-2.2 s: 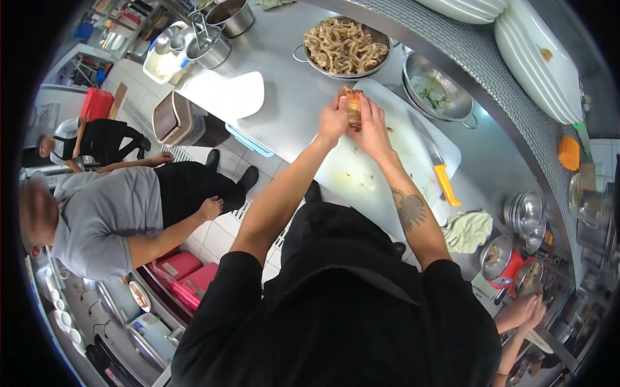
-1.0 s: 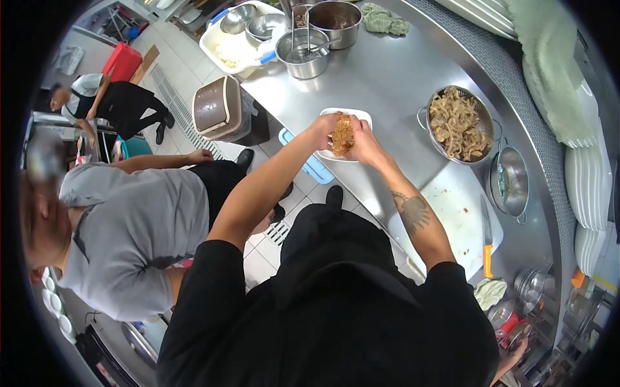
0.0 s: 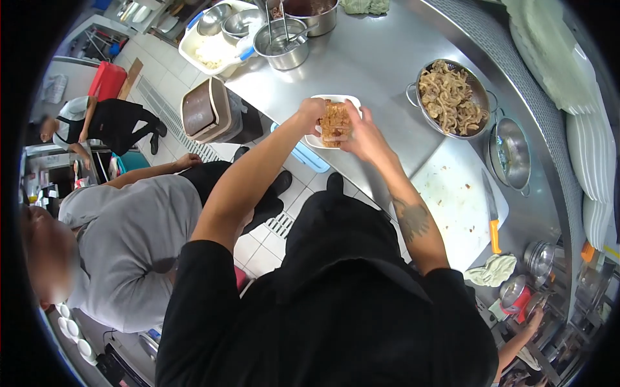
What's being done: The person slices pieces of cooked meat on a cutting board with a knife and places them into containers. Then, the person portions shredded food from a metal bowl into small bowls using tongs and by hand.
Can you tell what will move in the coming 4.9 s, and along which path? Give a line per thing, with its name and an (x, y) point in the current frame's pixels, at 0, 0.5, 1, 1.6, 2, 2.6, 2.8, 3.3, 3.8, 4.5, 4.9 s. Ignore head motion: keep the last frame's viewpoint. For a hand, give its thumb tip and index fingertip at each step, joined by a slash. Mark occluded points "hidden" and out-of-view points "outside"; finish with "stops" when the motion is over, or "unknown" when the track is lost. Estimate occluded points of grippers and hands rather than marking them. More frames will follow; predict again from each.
sliced golden-brown meat: (334, 123) (366, 140) (366, 140) (366, 140) hidden hidden hidden hidden hidden hidden hidden
pale green wiping cloth: (492, 271) (491, 274) (490, 273) (494, 285) (497, 272) stops
white square bowl: hidden hidden (584, 95) (584, 95) (596, 114) (611, 149) (499, 211) (347, 106) stops
white square bowl: hidden hidden (606, 206) (606, 206) (606, 206) (606, 206) (606, 206) (597, 217) (402, 186) (397, 158) (397, 158)
metal tongs: (276, 23) (276, 23) (276, 23) (276, 23) (276, 23) (276, 23) (276, 23) (276, 23) (299, 35) (380, 147) (480, 116)
left hand: (331, 99)/(331, 102) (431, 227)/(432, 210) (486, 294)/(505, 285) (500, 299)/(501, 297) (602, 203)/(618, 201) unknown
right hand: (346, 144)/(352, 101) (488, 288)/(504, 281) (496, 294)/(498, 289) (513, 293)/(511, 290) (512, 279)/(517, 274) (517, 265)/(521, 259) (570, 274)/(579, 270) (616, 195)/(618, 191) (415, 207)/(424, 207) (385, 138)/(371, 137) (477, 133)/(481, 131)

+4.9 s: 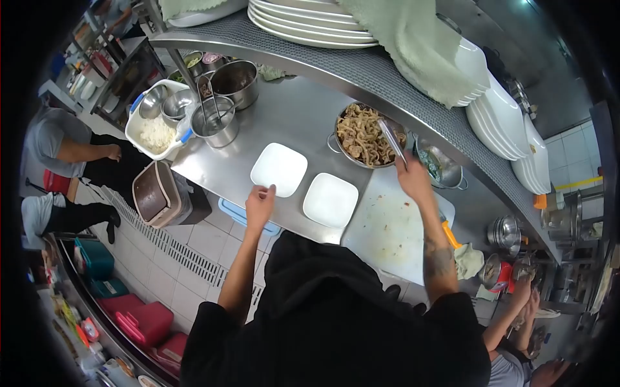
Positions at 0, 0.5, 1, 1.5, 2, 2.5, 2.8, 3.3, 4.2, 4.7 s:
white square bowl: (279, 170) (291, 181) stops
metal tongs: (392, 141) (377, 143) (404, 135) (363, 135) (302, 188) (321, 156) (320, 162) (337, 160) (372, 138) (293, 179)
clump of shredded food: hidden hidden (376, 122) (334, 127) (285, 178) (282, 182) stops
clump of shredded food: hidden hidden hidden hidden hidden hidden hidden hidden (342, 121) (269, 173)
left hand: (276, 185)/(271, 187) (281, 194)/(282, 200) (263, 184)/(257, 186) (261, 167)/(256, 164) (257, 165)/(263, 161) (260, 165)/(266, 162) (256, 166)/(262, 162) (257, 169)/(265, 165) (253, 167)/(261, 164) (244, 168)/(255, 163)
right hand: (394, 156)/(398, 153) (382, 151)/(385, 145) (409, 149)/(415, 142) (374, 155)/(380, 144) (314, 199)/(317, 187) (327, 163)/(335, 163) (328, 174)/(332, 171) (346, 171)/(355, 167) (383, 149)/(390, 144) (302, 187)/(306, 175)

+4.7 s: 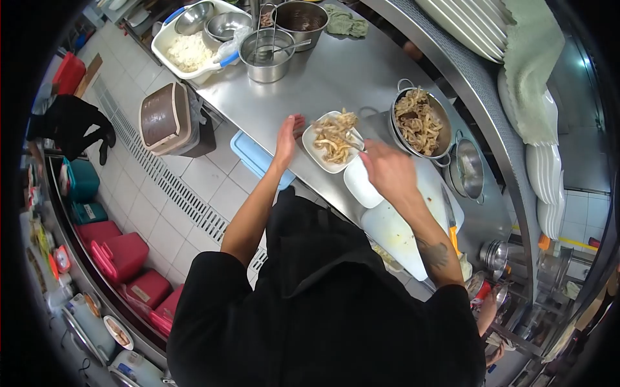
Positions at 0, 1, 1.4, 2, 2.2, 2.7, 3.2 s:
metal tongs: (357, 143) (417, 104) (441, 124) (410, 149) (367, 152) (364, 156) (369, 160)
clump of shredded food: (336, 128) (341, 136) (334, 143) (334, 143) hidden hidden hidden
clump of shredded food: hidden (410, 105) (419, 109) (360, 126) (330, 142) (334, 135) (337, 136)
left hand: (290, 113)/(300, 111) (337, 137)/(322, 107) (329, 126)/(315, 108) (306, 127)/(309, 124) (307, 131)/(309, 128) (328, 158)/(317, 129) (324, 160)/(316, 137)
right hand: (364, 154)/(370, 143) (420, 109)/(424, 122) (442, 136)/(440, 144) (421, 176)/(417, 179) (381, 169)/(384, 176) (370, 167)/(377, 170) (371, 171)/(378, 178)

